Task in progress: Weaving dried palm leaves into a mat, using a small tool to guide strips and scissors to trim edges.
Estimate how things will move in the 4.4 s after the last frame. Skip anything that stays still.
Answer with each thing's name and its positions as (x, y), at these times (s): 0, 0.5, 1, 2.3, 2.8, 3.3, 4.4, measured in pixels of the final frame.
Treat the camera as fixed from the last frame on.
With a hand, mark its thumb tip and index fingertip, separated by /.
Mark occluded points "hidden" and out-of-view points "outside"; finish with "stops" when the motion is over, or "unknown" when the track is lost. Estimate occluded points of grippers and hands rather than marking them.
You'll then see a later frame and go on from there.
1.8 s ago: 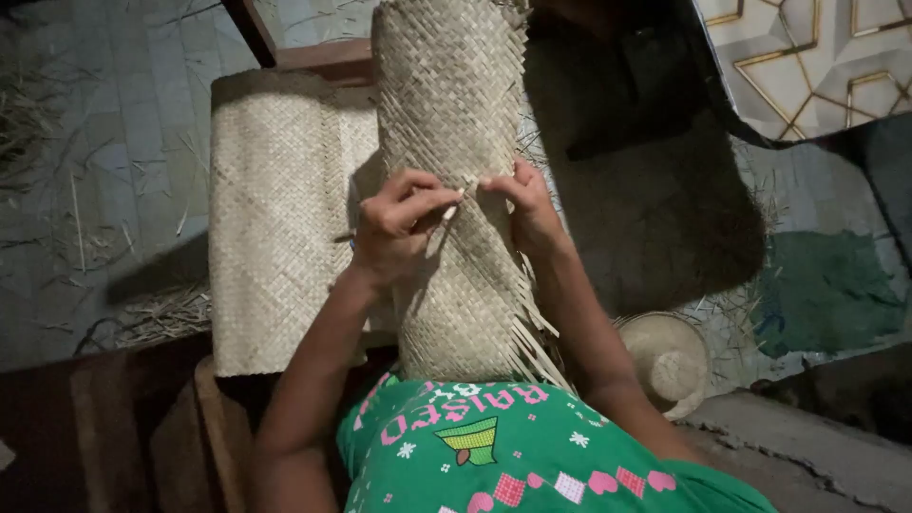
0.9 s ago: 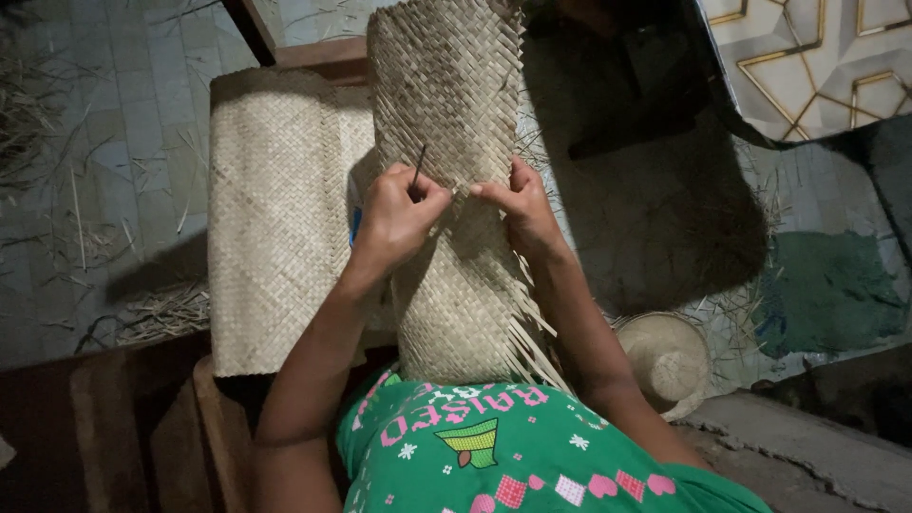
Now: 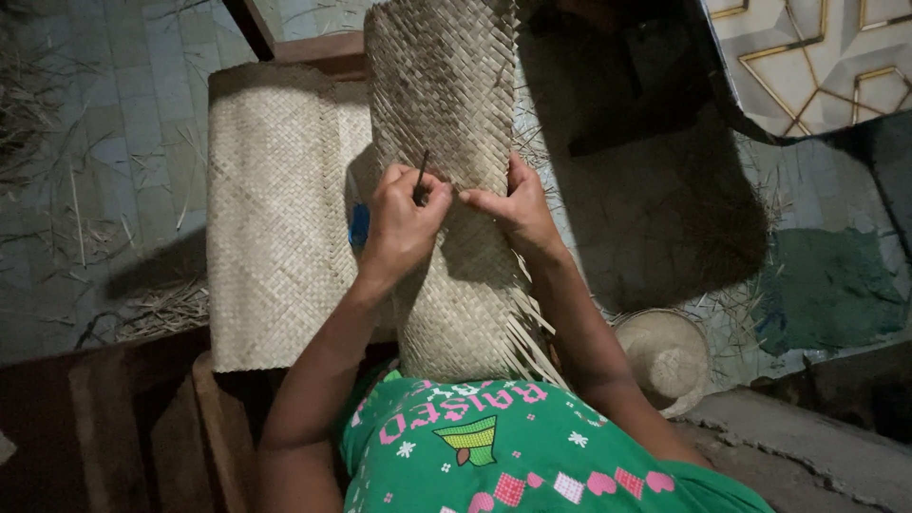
thin weaving tool with wooden handle: (416, 192) (417, 193) (421, 200) (420, 197) (419, 210) stops

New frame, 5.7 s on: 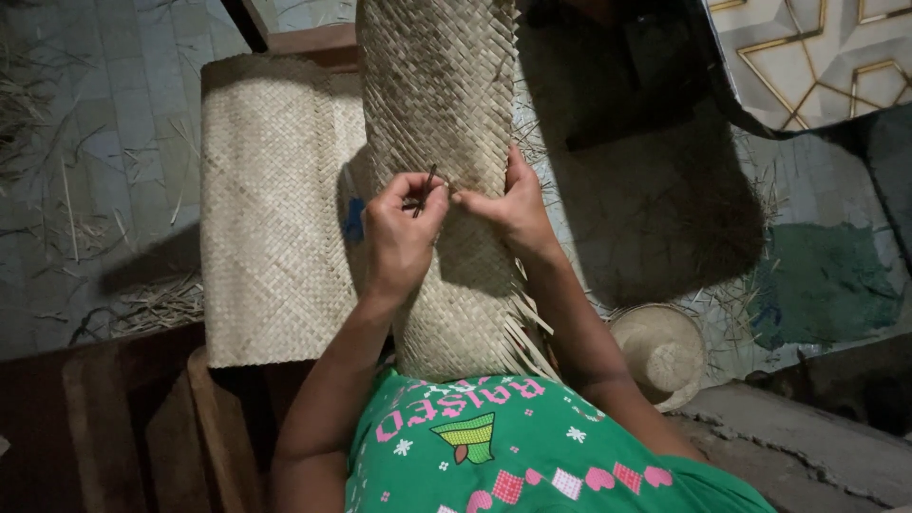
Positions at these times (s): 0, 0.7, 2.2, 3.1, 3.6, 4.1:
thin weaving tool with wooden handle: (416, 209) (414, 205) (416, 168) (426, 166) (399, 144) (407, 218)
left hand: (443, 192)/(441, 185) (442, 183)/(445, 177) (489, 155)/(483, 139) (503, 181)/(499, 142) (455, 133)/(454, 107) (459, 188)/(456, 182)
right hand: (469, 196)/(492, 140) (452, 196)/(475, 135) (461, 200)/(478, 148) (458, 196)/(476, 144) (477, 188)/(486, 161) (472, 180)/(484, 159)

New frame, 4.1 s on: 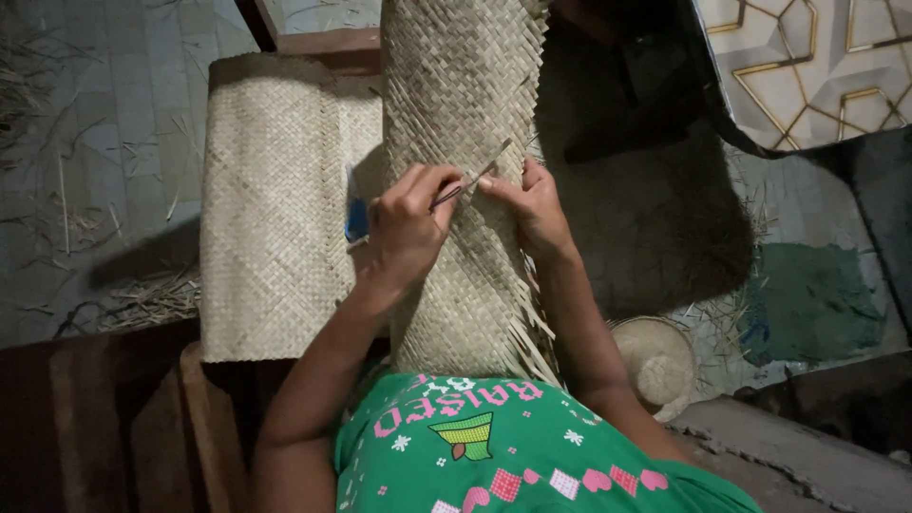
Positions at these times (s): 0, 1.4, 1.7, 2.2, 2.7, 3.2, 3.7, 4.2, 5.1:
thin weaving tool with wooden handle: (410, 215) (420, 179) (391, 221) (375, 241) (371, 248) (388, 241) (380, 230) (377, 231) (408, 180)
left hand: (462, 188)/(460, 182) (467, 176)/(467, 167) (460, 205)/(459, 191) (457, 192)/(458, 181) (453, 200)/(458, 189) (457, 193)/(454, 183) (448, 190)/(450, 191) (445, 197)/(452, 185) (454, 186)/(453, 182)
right hand: (475, 181)/(487, 161) (460, 194)/(480, 144) (464, 193)/(481, 157) (456, 188)/(482, 143) (457, 192)/(487, 142) (475, 183)/(490, 149) (463, 184)/(476, 150) (463, 182)/(478, 141) (472, 184)/(484, 146)

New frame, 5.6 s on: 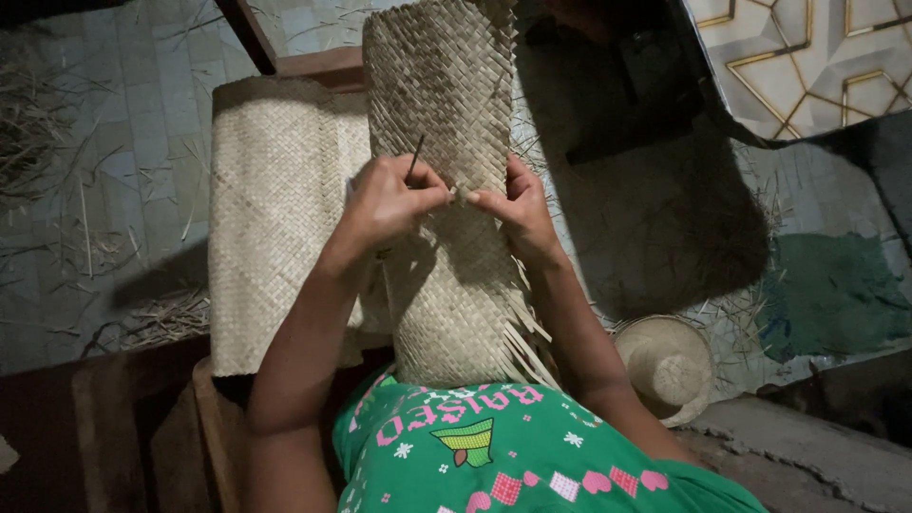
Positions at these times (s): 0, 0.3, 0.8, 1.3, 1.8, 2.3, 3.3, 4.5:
thin weaving tool with wooden handle: (406, 181) (407, 181) (412, 189) (384, 182) (394, 167) (384, 177) (400, 173) (389, 261)
left hand: (448, 197)/(444, 202) (453, 198)/(448, 205) (454, 185)/(439, 183) (457, 171)/(464, 178) (489, 208)/(469, 160) (485, 219)/(469, 178) (483, 206)/(461, 168) (442, 214)/(448, 196)
right hand: (461, 198)/(474, 150) (461, 202)/(473, 151) (459, 205)/(471, 153) (465, 195)/(485, 127) (468, 202)/(491, 144) (446, 206)/(475, 146) (468, 208)/(493, 143) (465, 193)/(472, 186)

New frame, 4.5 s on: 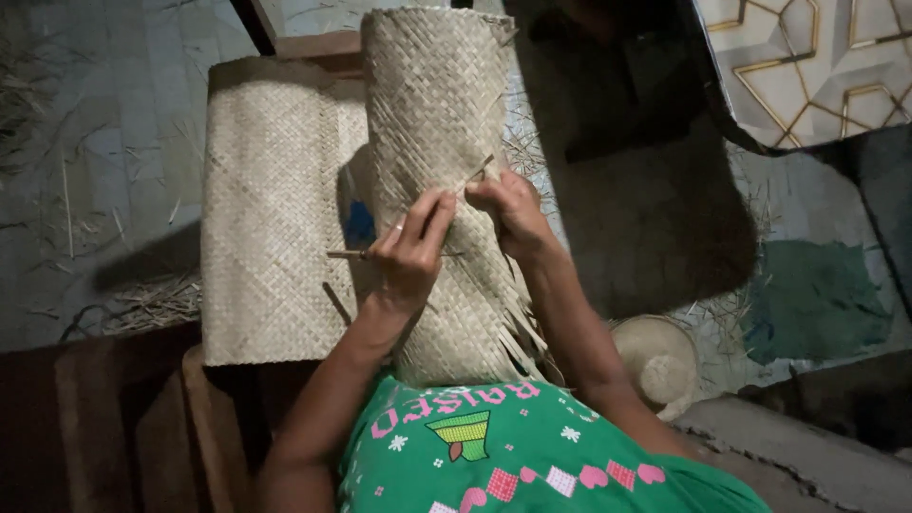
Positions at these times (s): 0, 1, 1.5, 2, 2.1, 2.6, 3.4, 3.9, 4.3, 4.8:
thin weaving tool with wooden handle: (392, 255) (354, 260) (361, 222) (367, 185) (386, 161) (421, 163) (382, 221) (379, 237) (367, 248) (380, 242)
left hand: (448, 210)/(455, 192) (456, 195)/(378, 136) (447, 217)/(391, 134) (449, 161)/(436, 153) (463, 155)/(464, 140) (470, 169)/(468, 157) (459, 190)/(452, 185) (463, 193)/(463, 184) (452, 190)/(458, 191) (449, 200)/(454, 185)
right hand: (469, 189)/(476, 182) (473, 197)/(474, 182) (471, 195)/(473, 181) (461, 186)/(473, 157) (459, 182)/(471, 156) (474, 185)/(477, 173) (463, 191)/(477, 170) (454, 190)/(472, 163) (457, 192)/(473, 171) (452, 194)/(467, 172)

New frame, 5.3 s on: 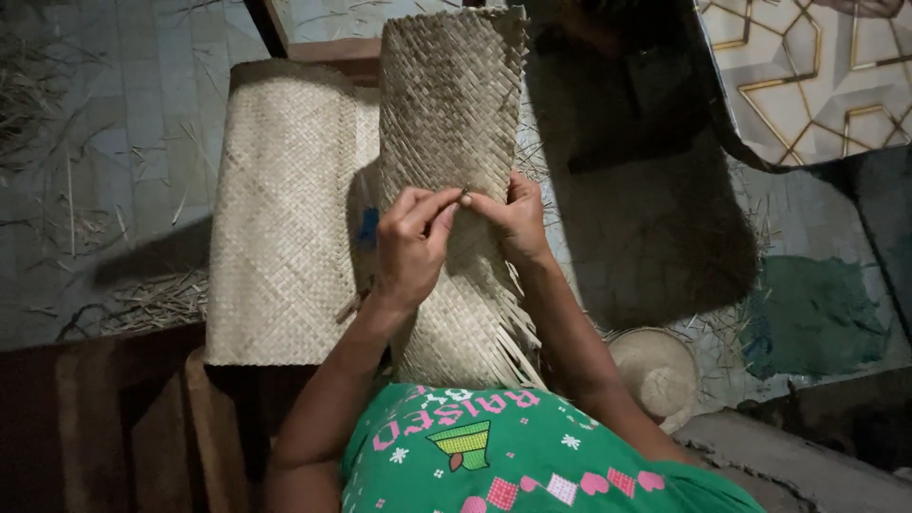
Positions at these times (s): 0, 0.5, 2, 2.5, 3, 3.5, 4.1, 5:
thin weaving tool with wooden handle: (396, 256) (384, 265) (411, 219) (429, 198) (405, 226) (391, 208) (354, 180) (357, 178)
left hand: (454, 205)/(459, 192) (453, 209)/(454, 199) (460, 182)/(457, 179) (464, 181)/(462, 176) (473, 191)/(474, 181) (471, 182)/(463, 173) (462, 176)/(455, 184) (464, 181)/(453, 185)
right hand: (455, 200)/(470, 179) (463, 204)/(477, 190) (455, 203)/(469, 183) (473, 190)/(477, 180) (485, 187)/(483, 185) (473, 193)/(478, 178) stops

